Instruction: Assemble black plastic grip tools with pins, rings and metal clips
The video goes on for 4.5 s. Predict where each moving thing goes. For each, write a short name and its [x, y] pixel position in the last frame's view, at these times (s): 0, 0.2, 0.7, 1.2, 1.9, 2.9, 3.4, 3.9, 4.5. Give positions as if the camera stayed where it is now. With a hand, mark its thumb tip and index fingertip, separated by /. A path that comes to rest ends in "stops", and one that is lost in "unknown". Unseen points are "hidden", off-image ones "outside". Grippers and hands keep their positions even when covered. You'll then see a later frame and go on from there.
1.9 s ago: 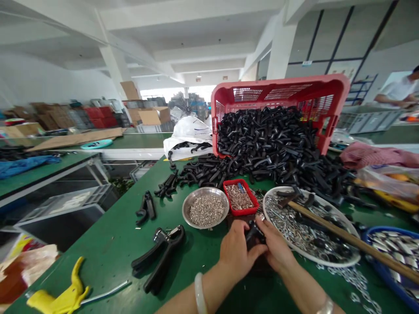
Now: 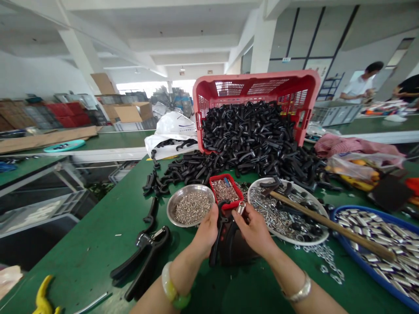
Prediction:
black grip handle with spring: [234, 234] [235, 237] [237, 242] [238, 246] [241, 237] [231, 239] [231, 239] [235, 238] [240, 243]
black hooked grip handle: [217, 234] [217, 236] [225, 234] [228, 226] [238, 219] [229, 222] [229, 222] [236, 223] [239, 223]
left hand: [216, 205]/[228, 211] [220, 207]/[228, 214] [229, 213]/[232, 226] [242, 226]/[234, 219] [252, 255]/[239, 216] [227, 196]/[225, 196] [231, 200]/[229, 199] [237, 222]/[234, 221] [245, 237]/[238, 227]
right hand: [234, 212]/[233, 211] [234, 214]/[233, 214] [234, 221]/[235, 228] [234, 217]/[233, 224] [227, 194]/[227, 194] [234, 192]/[232, 195] [251, 216]/[256, 224] [251, 223]/[253, 226] [259, 230]/[249, 224]

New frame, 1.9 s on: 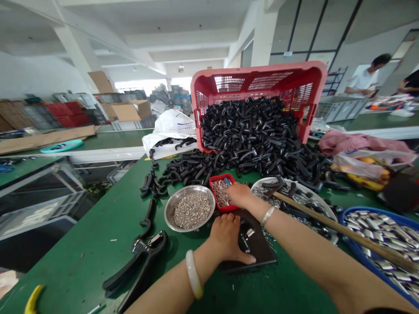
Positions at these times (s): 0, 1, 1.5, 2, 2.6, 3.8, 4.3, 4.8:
wooden-handled hammer: [322, 219] [322, 219] [322, 219] [322, 219] [322, 219] [317, 260] [304, 248] [332, 221]
black grip handle with spring: [244, 242] [233, 244] [233, 244] [237, 242] [242, 248] [241, 244] stops
black hooked grip handle: [240, 222] [230, 226] [230, 226] [238, 226] stops
left hand: [255, 263]/[241, 219] [228, 197]/[226, 196] [232, 202]/[230, 201] [239, 226]/[235, 225] [248, 244]/[240, 231] [251, 265]/[240, 221] [250, 267]/[238, 220] [248, 256]/[240, 230]
right hand: [228, 195]/[228, 195] [235, 193]/[233, 196] [254, 220]/[259, 228] [254, 227]/[255, 230] [262, 235]/[252, 227] [357, 291]/[333, 260] [332, 274]/[316, 247] [323, 228]/[315, 213]

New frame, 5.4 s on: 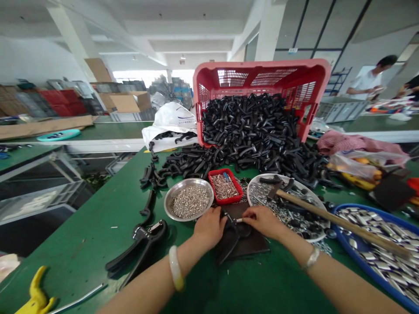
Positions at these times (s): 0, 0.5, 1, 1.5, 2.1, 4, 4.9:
small blue-handled tool: [227, 177] [227, 177] hidden hidden hidden hidden [247, 223]
left hand: [226, 214]/[222, 209] [225, 219]/[221, 207] [224, 219]/[220, 207] [225, 220]/[221, 209] stops
right hand: [244, 219]/[244, 218] [223, 181]/[224, 178] [219, 185]/[221, 180] [217, 184]/[218, 185] [221, 189]/[221, 189] [221, 180]/[224, 176] [261, 228]/[258, 229]

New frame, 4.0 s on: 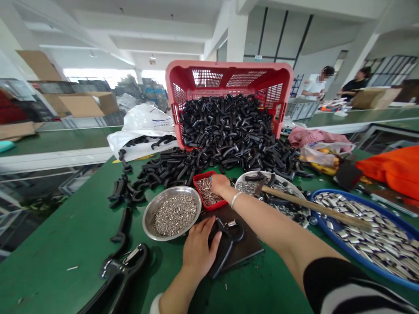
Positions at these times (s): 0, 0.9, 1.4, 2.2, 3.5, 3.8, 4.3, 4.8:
black grip handle with spring: [217, 227] [215, 225] [214, 227] [215, 226] [210, 236] [210, 236] [222, 225] [222, 226]
small blue-handled tool: hidden [240, 227] [247, 207] [245, 209] [213, 180] stops
left hand: [217, 232]/[214, 217] [217, 232]/[212, 214] [217, 232]/[212, 214] [217, 231]/[212, 215] [180, 214]/[177, 215] [181, 211]/[178, 212] [220, 230]/[218, 231] [218, 229]/[216, 231]
right hand: [208, 184]/[210, 180] [254, 230]/[251, 231] [237, 217]/[238, 209] [231, 216]/[235, 213] unknown

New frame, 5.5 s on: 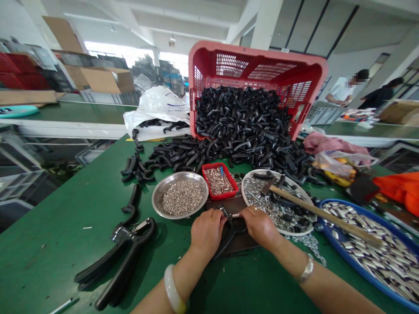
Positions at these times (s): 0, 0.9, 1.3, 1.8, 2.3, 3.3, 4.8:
wooden-handled hammer: [313, 208] [313, 208] [313, 208] [313, 208] [313, 208] [313, 208] [308, 226]
black grip handle with spring: [225, 216] [222, 218] [221, 217] [228, 219] [229, 217] [233, 220] [230, 218]
left hand: [223, 218]/[221, 220] [221, 210]/[220, 212] [221, 214]/[220, 216] [228, 217]/[230, 208] [230, 222]/[237, 212] [229, 219]/[237, 207] [236, 253]/[238, 223]
right hand: [247, 216]/[241, 219] [237, 219]/[233, 220] [236, 222]/[233, 224] [243, 234]/[232, 224] [245, 237]/[236, 225] [245, 237]/[236, 226] [314, 241]/[305, 221]

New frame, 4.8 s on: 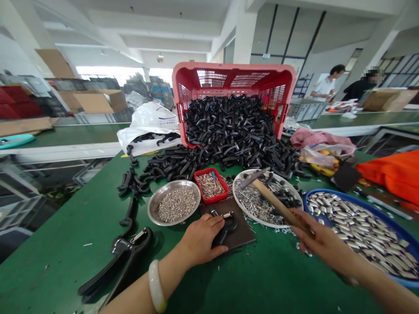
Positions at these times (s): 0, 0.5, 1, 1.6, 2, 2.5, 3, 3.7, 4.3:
wooden-handled hammer: [288, 215] [275, 227] [279, 226] [284, 210] [287, 202] [289, 194] [306, 197] stops
black grip handle with spring: [217, 217] [215, 217] [215, 215] [212, 222] [209, 227] [169, 235] [123, 244] stops
black hooked grip handle: [223, 234] [221, 234] [218, 232] [213, 233] [212, 241] [177, 246] [139, 252] stops
left hand: [226, 248]/[227, 221] [222, 246]/[227, 221] [216, 244]/[225, 221] [216, 243]/[213, 217] [215, 254]/[211, 225] unknown
right hand: [294, 227]/[286, 211] [294, 245]/[281, 219] [295, 245]/[280, 222] unknown

